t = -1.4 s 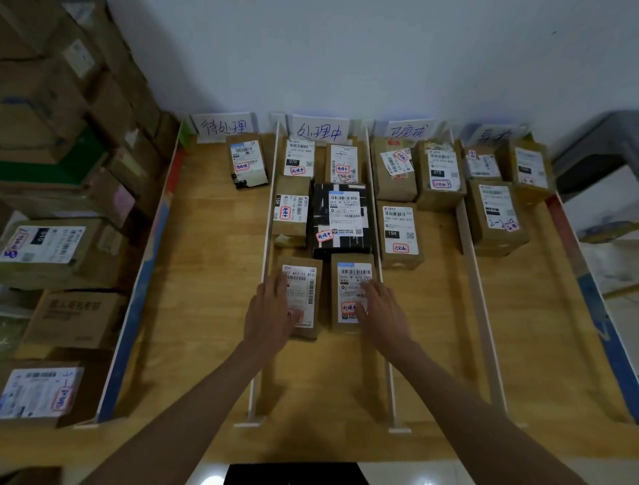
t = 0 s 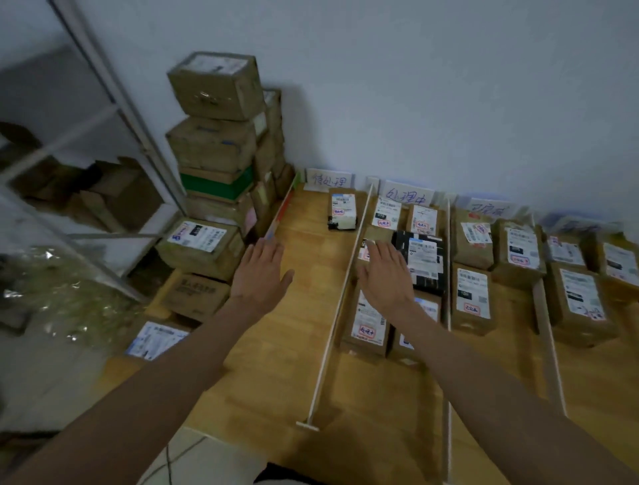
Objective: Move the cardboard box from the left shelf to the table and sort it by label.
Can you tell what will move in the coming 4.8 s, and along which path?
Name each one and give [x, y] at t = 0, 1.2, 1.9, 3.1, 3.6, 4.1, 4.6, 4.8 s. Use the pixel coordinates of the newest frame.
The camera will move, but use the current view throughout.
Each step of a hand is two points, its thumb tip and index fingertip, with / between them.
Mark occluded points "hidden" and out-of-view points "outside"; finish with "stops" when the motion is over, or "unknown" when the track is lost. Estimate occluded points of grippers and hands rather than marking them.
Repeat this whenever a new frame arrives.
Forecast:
brown cardboard box with white label and red stamp: [217, 87] [252, 102] [258, 86] [412, 269] [500, 422] [544, 405] [526, 353] [512, 331]
left hand: [293, 267]/[280, 237] [166, 70]/[159, 70] [178, 44]/[171, 49] [316, 204]/[318, 196] [404, 371]/[395, 332] [479, 371]/[462, 336] [505, 327]/[486, 309] [504, 316]/[484, 303]
right hand: [364, 260]/[371, 240] [225, 68]/[253, 79] [214, 65]/[230, 78] [382, 263]/[383, 281] [527, 482]/outside [600, 451]/[598, 474] [583, 356]/[587, 375] [568, 328]/[570, 343]

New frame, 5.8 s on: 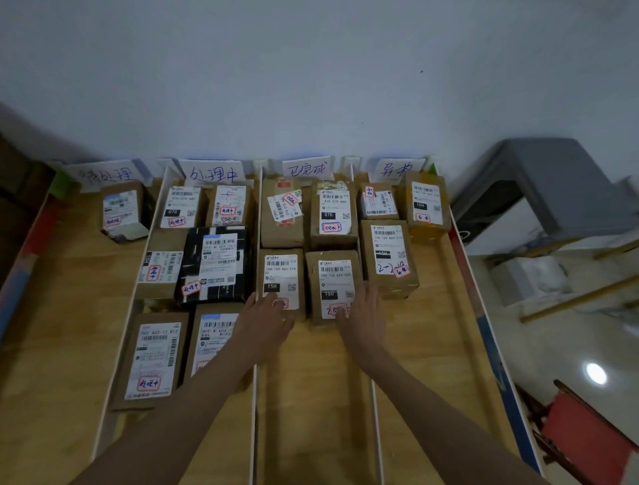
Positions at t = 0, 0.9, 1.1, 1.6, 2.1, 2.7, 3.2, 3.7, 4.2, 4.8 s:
left hand: [292, 313]/[284, 298] [240, 294]/[224, 271] [129, 319]/[113, 293] outside outside outside outside outside outside outside
right hand: [341, 307]/[354, 283] [298, 279]/[309, 249] [206, 295]/[224, 251] outside outside outside outside outside outside outside

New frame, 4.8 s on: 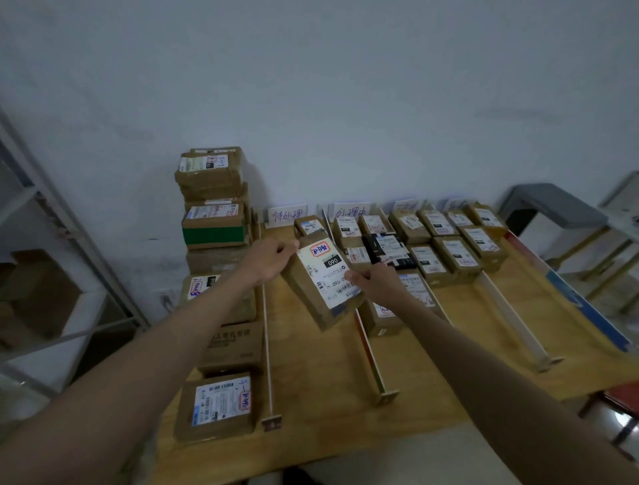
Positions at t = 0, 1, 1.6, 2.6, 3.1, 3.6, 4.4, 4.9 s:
cardboard box with blue logo: [323, 278] [310, 264] [289, 255] [288, 238] stops
cardboard box with green sides: [215, 223] [215, 223] [215, 223] [215, 223] [215, 223] [215, 223] [214, 225] [233, 250]
left hand: [298, 241]/[292, 263] [288, 253]/[279, 247] [292, 254]/[284, 249] [295, 243]/[285, 233] [302, 230]/[290, 226] [212, 216]/[195, 215] [191, 216]/[176, 226] [204, 221]/[203, 226]
right hand: [347, 273]/[356, 291] [323, 256]/[332, 266] [298, 249]/[306, 256] [320, 237]/[321, 228] [330, 223]/[334, 217] [267, 207]/[274, 214] [231, 219]/[236, 225] [252, 237]/[255, 245]

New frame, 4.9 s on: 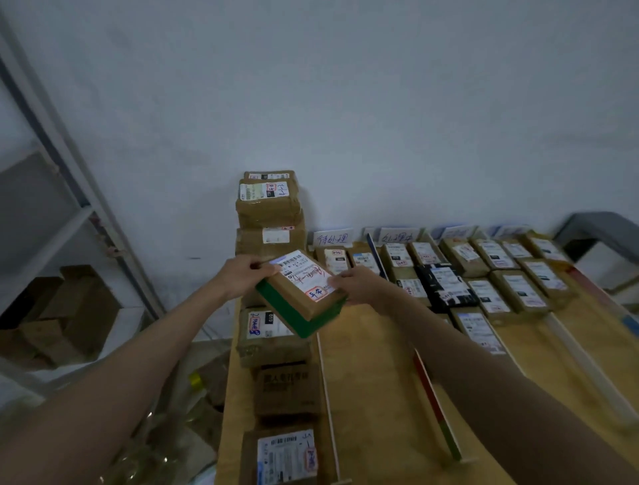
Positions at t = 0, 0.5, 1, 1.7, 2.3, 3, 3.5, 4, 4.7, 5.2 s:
cardboard box with green sides: [302, 291] [428, 334] [609, 401] outside [634, 323] [560, 294] [568, 290] stops
left hand: [280, 263]/[274, 265] [385, 313]/[369, 298] [567, 386]/[533, 353] [637, 357]/[603, 343] [631, 307]/[601, 297] [580, 283]/[560, 281] [580, 279]/[560, 275] [582, 305]/[551, 298] [500, 464]/[456, 454] [344, 420]/[310, 411]
right hand: [328, 281]/[329, 289] [466, 343]/[469, 351] outside outside outside [604, 286]/[602, 292] [611, 275]/[605, 278] [607, 284]/[584, 272] [512, 388]/[483, 365] [383, 359]/[368, 342]

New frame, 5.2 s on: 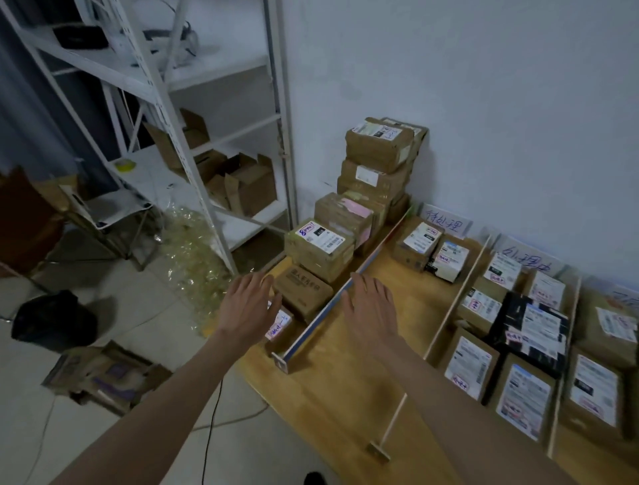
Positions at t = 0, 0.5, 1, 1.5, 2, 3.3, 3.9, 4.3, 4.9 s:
taped cardboard box with pink patch: [344, 217] [344, 217] [345, 216] [342, 199] [343, 222] [410, 288] [606, 460] outside [593, 464]
left hand: [280, 292]/[272, 276] [302, 214]/[297, 207] [328, 199]/[322, 203] [328, 180]/[324, 187] [329, 192]/[328, 205] [389, 243]/[395, 236] [513, 372]/[504, 354] [548, 420]/[537, 393] [520, 410]/[505, 392]
right hand: [347, 290]/[353, 276] [357, 227]/[365, 227] [363, 210]/[363, 233] [364, 195]/[359, 213] [353, 248]/[368, 236] [416, 296]/[416, 322] outside outside outside

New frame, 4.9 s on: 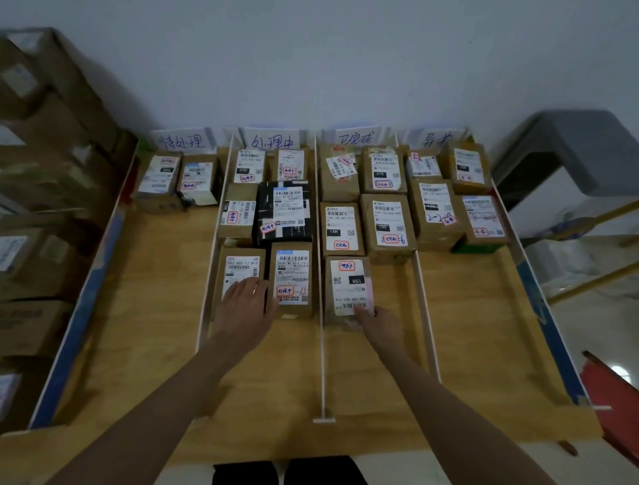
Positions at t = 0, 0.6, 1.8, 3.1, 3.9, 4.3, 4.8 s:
cardboard box marked 4-1-3: [18, 78] [18, 78] [11, 88] [40, 127] [296, 234] [423, 324] [487, 328]
left hand: [273, 297]/[264, 287] [115, 234]/[102, 220] outside outside [182, 221]/[190, 199] [330, 330]/[321, 293] [415, 325]/[396, 298]
right hand: [357, 305]/[361, 317] [242, 193]/[258, 174] outside/[8, 58] outside [269, 252]/[292, 263] [453, 374]/[452, 387] [535, 366]/[536, 381]

